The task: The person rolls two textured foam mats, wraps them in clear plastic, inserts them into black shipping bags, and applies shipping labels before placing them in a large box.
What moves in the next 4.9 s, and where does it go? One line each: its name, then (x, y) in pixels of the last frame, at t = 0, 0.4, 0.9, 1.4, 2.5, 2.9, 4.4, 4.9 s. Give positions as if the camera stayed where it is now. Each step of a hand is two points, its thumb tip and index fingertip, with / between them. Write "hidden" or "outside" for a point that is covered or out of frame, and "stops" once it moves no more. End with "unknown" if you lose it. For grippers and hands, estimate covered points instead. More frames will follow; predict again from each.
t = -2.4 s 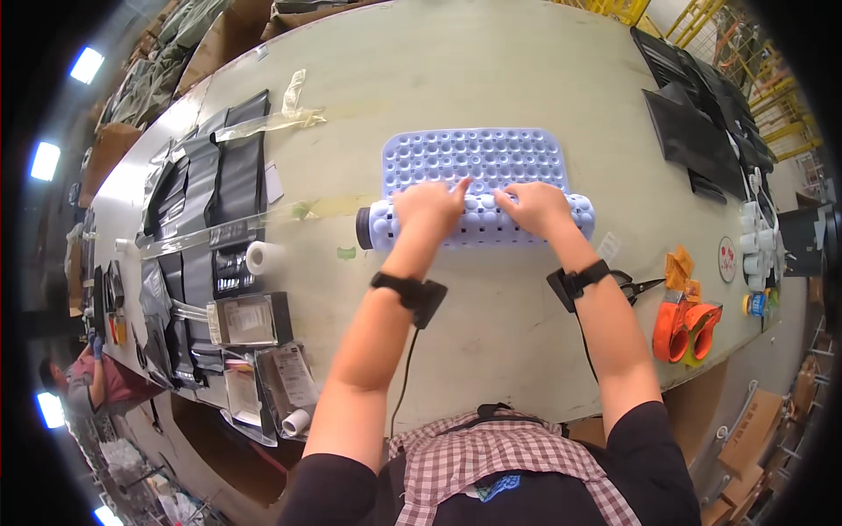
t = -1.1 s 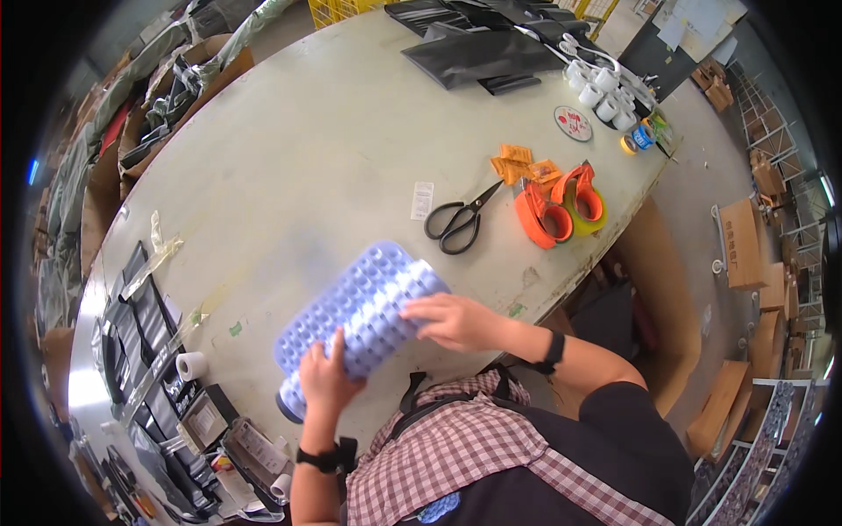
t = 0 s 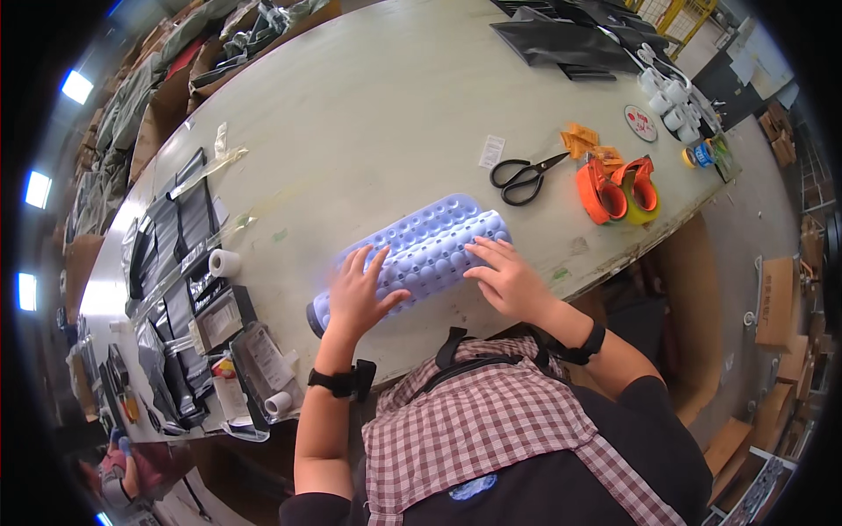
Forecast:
large clear plastic sheet: hidden hidden hidden (381, 274) (370, 265) (371, 268) (350, 266) (380, 287)
left hand: (407, 291)/(385, 246) (469, 365)/(466, 358) (452, 366)/(449, 364) (413, 309)/(410, 303) (391, 280)/(384, 282) (387, 280)/(382, 279) (347, 270)/(344, 265) (377, 303)/(373, 302)
right hand: (483, 278)/(472, 271) (483, 328)/(481, 320) (508, 413)/(507, 413) (475, 457)/(488, 442) (487, 446)/(498, 430) (485, 445)/(494, 430) (483, 449)/(491, 436) (484, 448)/(492, 437)

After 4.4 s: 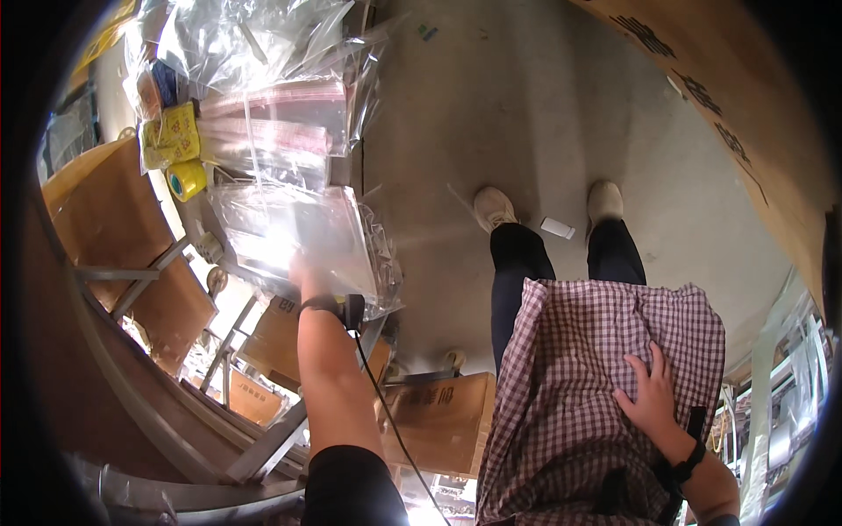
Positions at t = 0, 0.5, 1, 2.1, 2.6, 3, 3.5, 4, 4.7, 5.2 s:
large clear plastic sheet: (296, 239) (291, 282) outside (105, 488) (72, 419) (79, 374) (105, 403) (83, 372) (85, 377) (62, 407)
left hand: (299, 245)/(295, 241) (316, 292)/(315, 289) outside outside/(164, 516) (151, 522)/(141, 512) (176, 409)/(149, 412) (200, 431)/(182, 408) (156, 360)/(121, 327) (158, 367)/(122, 334) (78, 378)/(66, 360)
right hand: (621, 390)/(632, 355) (627, 376)/(637, 345) outside unknown

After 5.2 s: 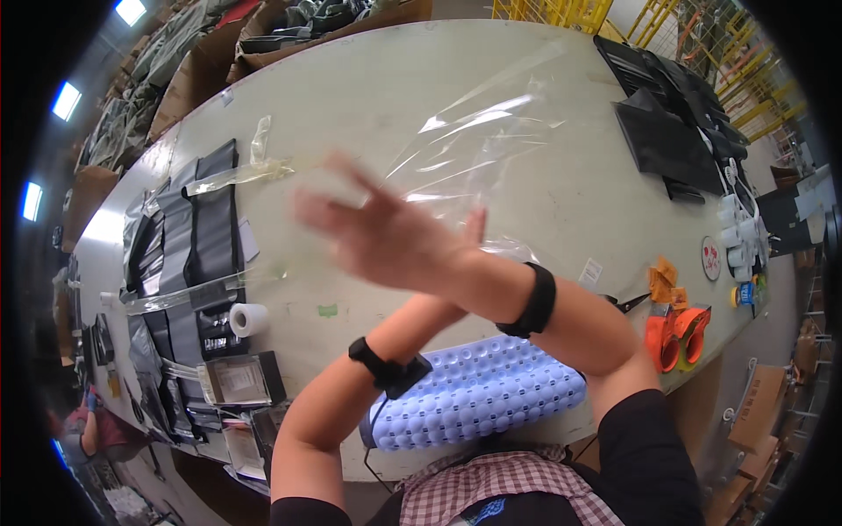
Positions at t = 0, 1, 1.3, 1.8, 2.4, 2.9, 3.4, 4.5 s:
rolled light blue textured mat with dark core: (476, 398) (476, 398) (476, 398) (476, 398) (476, 398) (476, 398) (476, 398) (476, 357)
large clear plastic sheet: (467, 178) (467, 226) (460, 260) (433, 242) (452, 248) (464, 264) (466, 265) (464, 249)
left hand: (490, 269)/(483, 215) (342, 269)/(328, 256) (336, 310)/(355, 276) (366, 353)/(363, 313) (340, 347)/(344, 341) (340, 360)/(377, 350) (330, 364)/(365, 348) (337, 368)/(347, 352)
right hand: (369, 233)/(367, 228) (572, 286)/(590, 285) (553, 298)/(569, 251) (539, 269)/(546, 228) (597, 271)/(589, 262) (595, 318)/(565, 311) (593, 327)/(561, 324) (457, 355)/(464, 332)

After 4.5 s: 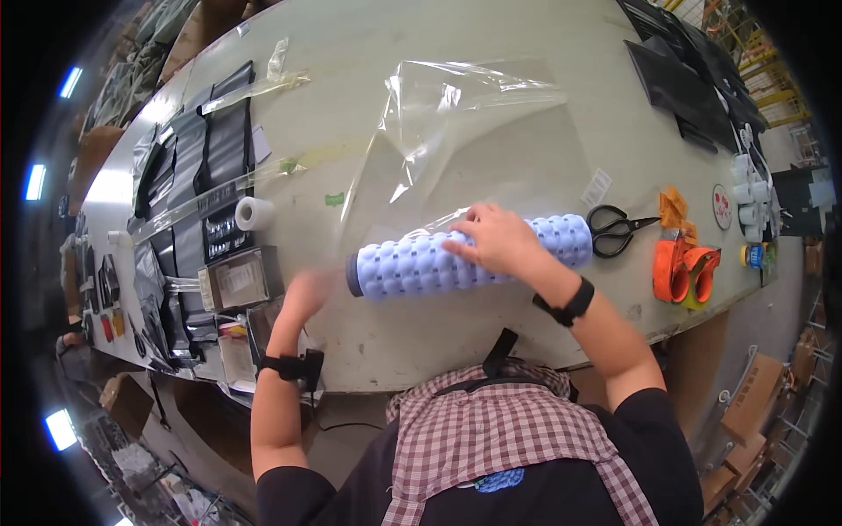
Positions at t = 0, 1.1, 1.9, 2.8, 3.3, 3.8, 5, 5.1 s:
rolled light blue textured mat with dark core: (471, 256) (460, 199) (483, 285) (465, 279) (476, 318) (494, 317) stops
large clear plastic sheet: (460, 158) (454, 126) (449, 217) (470, 266) (485, 316) (498, 316) stops
left hand: (331, 277)/(342, 260) (370, 158)/(366, 132) (402, 336)/(372, 261) (447, 304)/(456, 252) (565, 258)/(559, 254) (566, 248)/(560, 245) (559, 259)/(553, 253) (548, 247)/(542, 246)
right hand: (451, 250)/(459, 232) (471, 201)/(451, 176) (502, 294)/(477, 261) (505, 301)/(486, 272) (478, 335)/(480, 294) (486, 314)/(479, 293) (488, 322)/(482, 307) (489, 321)/(481, 303)

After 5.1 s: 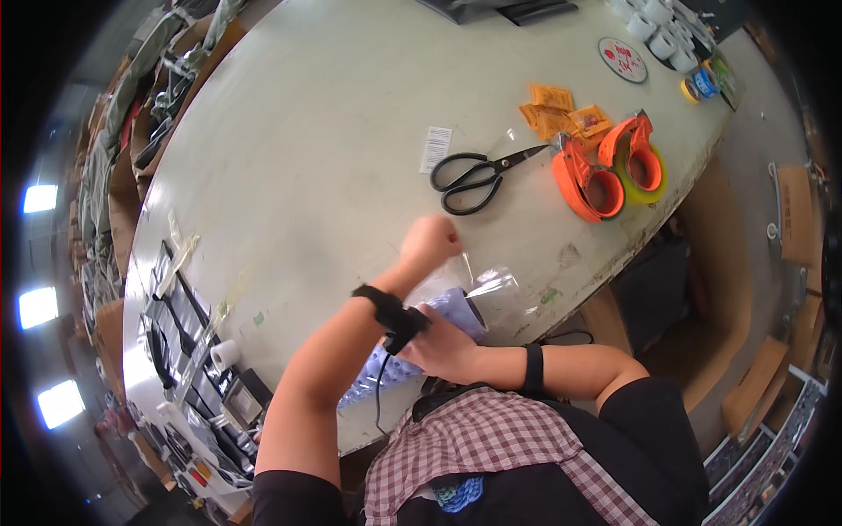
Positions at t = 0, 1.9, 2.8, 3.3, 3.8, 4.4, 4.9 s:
rolled light blue textured mat with dark core: (410, 347) (340, 262) (417, 200) (354, 285) (354, 285) (379, 294) (455, 354)
large clear plastic sheet: (413, 345) (326, 274) (394, 212) (351, 277) (351, 277) (381, 291) (450, 348)
long black shipping bag: hidden (234, 452) (234, 452) (243, 455) (274, 506) (283, 280) (268, 246)
left hand: (449, 241)/(445, 241) outside (248, 460)/(243, 454) (235, 456)/(231, 454) outside (348, 379)/(342, 354) (323, 298)/(308, 272)
right hand: (415, 349)/(398, 337) (387, 266)/(324, 254) (422, 242)/(422, 178) (309, 378)/(293, 369) (218, 458)/(223, 448) (326, 262)/(336, 194) (500, 402)/(482, 354)

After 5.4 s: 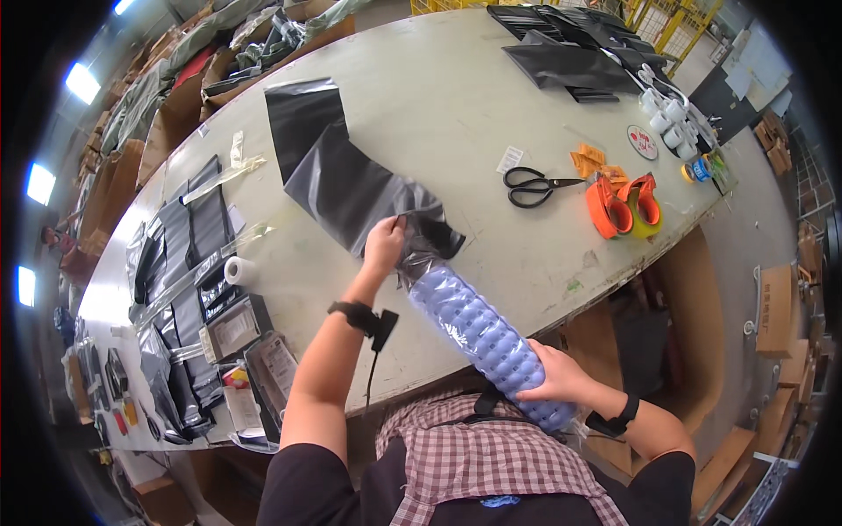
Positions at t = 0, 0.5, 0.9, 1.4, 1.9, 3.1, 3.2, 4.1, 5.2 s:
rolled light blue textured mat with dark core: (489, 342) (489, 321) (478, 309) (449, 319) (417, 317) hidden hidden hidden hidden
large clear plastic sheet: (487, 339) (489, 321) (478, 309) (449, 319) (417, 317) hidden hidden hidden hidden
long black shipping bag: (345, 178) (429, 141) (406, 150) (403, 153) (374, 157) (370, 218) (385, 237) (375, 213) (384, 245)
left hand: (412, 227)/(415, 226) (400, 229)/(378, 199) (399, 251)/(393, 219) (374, 237)/(376, 228) (363, 254)/(370, 258) (378, 334)/(383, 333) (395, 365)/(397, 365) (381, 251)/(382, 251) (263, 401)/(252, 403)
right hand: (521, 390)/(527, 340) (533, 333)/(506, 348) (520, 318)/(491, 345) (479, 333)/(457, 337) (447, 307)/(444, 308) (446, 303)/(445, 307) (467, 325)/(470, 324) (402, 239)/(401, 241) (472, 334)/(481, 337)

